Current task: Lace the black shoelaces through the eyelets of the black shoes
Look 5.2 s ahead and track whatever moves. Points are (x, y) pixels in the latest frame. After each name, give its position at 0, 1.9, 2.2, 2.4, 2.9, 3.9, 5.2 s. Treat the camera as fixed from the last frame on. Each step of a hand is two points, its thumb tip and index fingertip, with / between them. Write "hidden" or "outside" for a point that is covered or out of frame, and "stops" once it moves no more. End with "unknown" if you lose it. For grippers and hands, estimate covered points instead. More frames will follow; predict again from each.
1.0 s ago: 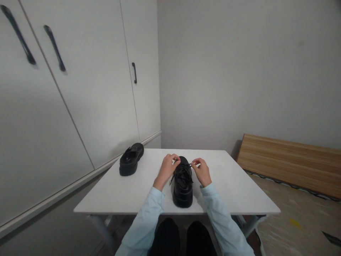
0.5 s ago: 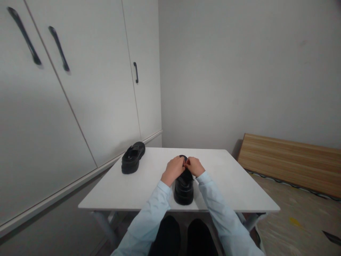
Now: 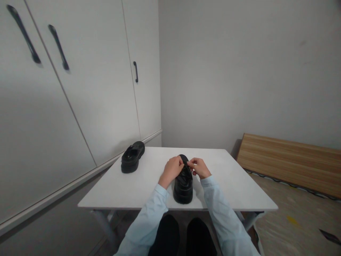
black threaded shoelace: (185, 166) (184, 168) (183, 169) (183, 168) (184, 165) (183, 157) (183, 162)
left hand: (181, 164)/(182, 165) (175, 167)/(173, 170) (174, 167)/(172, 170) (175, 166)/(174, 168) (178, 170)/(175, 173) (181, 156)/(181, 158) (184, 165)/(182, 161)

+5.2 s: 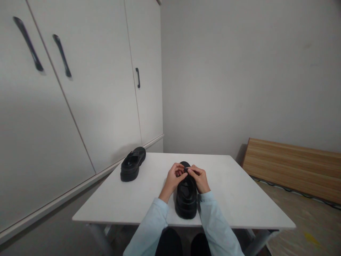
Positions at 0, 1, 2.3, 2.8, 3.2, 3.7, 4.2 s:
black threaded shoelace: (186, 170) (186, 170) (186, 176) (187, 176) (188, 176) (188, 178) (187, 173)
left hand: (187, 173)/(184, 169) (181, 168)/(177, 162) (163, 162)/(161, 163) (181, 169)/(180, 168) (186, 174)/(182, 174) stops
right hand: (187, 170)/(185, 169) (192, 168)/(190, 170) (202, 166)/(204, 170) (199, 166)/(198, 166) (191, 179)/(193, 179) (188, 182)/(192, 186) (191, 172)/(186, 172)

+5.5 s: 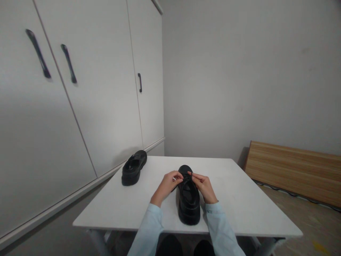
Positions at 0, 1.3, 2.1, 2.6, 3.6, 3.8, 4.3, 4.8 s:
left hand: (182, 180)/(183, 180) (186, 172)/(186, 173) (188, 178)/(188, 178) (187, 177)/(188, 178) (184, 179)/(183, 182) (186, 178)/(183, 182) (183, 178)/(181, 181) (181, 180)/(179, 183)
right hand: (191, 177)/(188, 172) (190, 178)/(188, 173) (189, 178)/(187, 177) (189, 178)/(189, 179) (194, 177)/(193, 181) (192, 176)/(193, 182) (194, 176)/(197, 183) (194, 177)/(199, 185)

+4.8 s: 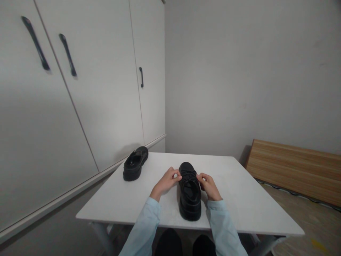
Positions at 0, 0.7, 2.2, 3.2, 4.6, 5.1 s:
black laced shoe: (190, 192) (190, 192) (207, 172) (225, 169) (228, 172) (228, 172)
black threaded shoelace: (189, 175) (190, 176) (211, 161) (230, 161) stops
black unlaced shoe: (135, 163) (135, 163) (135, 163) (135, 163) (138, 161) (163, 166)
left hand: (182, 177)/(180, 180) (176, 184)/(177, 184) (173, 204)/(180, 198) (174, 205)/(181, 200) (142, 169)/(145, 163) (169, 175)/(173, 170)
right hand: (195, 174)/(200, 182) (204, 183)/(203, 184) (208, 173)/(208, 173) (228, 173)/(229, 170) (192, 184)/(188, 184) (195, 183)/(190, 182)

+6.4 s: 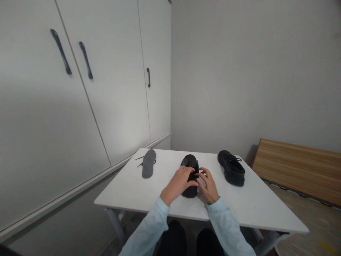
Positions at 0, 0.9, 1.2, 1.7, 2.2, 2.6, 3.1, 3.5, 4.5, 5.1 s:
black unlaced shoe: (190, 176) (193, 176) (193, 176) (193, 177) (196, 176) stops
gray insole: (149, 164) (154, 161) (160, 162) (174, 165) (178, 173) (180, 178) stops
loose black shoelace: (140, 163) (140, 163) (151, 162) (157, 163) (157, 163) (157, 163) (158, 161) (166, 162) (175, 163) (173, 164)
left hand: (198, 184)/(195, 172) (157, 169)/(158, 164) (161, 169)/(162, 164) (176, 172)/(177, 170) (183, 181)/(182, 181) (180, 174)/(177, 173) (166, 165)/(162, 160) (169, 166)/(169, 162) (171, 157)/(175, 157) (178, 162)/(183, 157)
right hand: (198, 179)/(195, 175) (193, 182)/(198, 180) (195, 181)/(199, 179) (197, 181)/(199, 179) stops

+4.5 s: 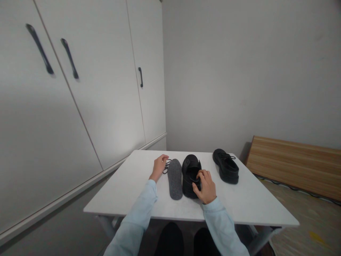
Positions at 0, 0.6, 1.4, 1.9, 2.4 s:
black unlaced shoe: (191, 176) (191, 176) (190, 176) (192, 186) (193, 183)
gray insole: (175, 179) (175, 179) (171, 177) (180, 191) (179, 200)
left hand: (165, 158)/(170, 158) (173, 163)/(177, 158) (175, 150)/(178, 151) (189, 157)/(192, 158) (190, 166)/(194, 167)
right hand: (194, 182)/(196, 181) (195, 180)/(196, 179) (193, 182)/(194, 181) (195, 180)/(193, 178) (196, 169)/(194, 164)

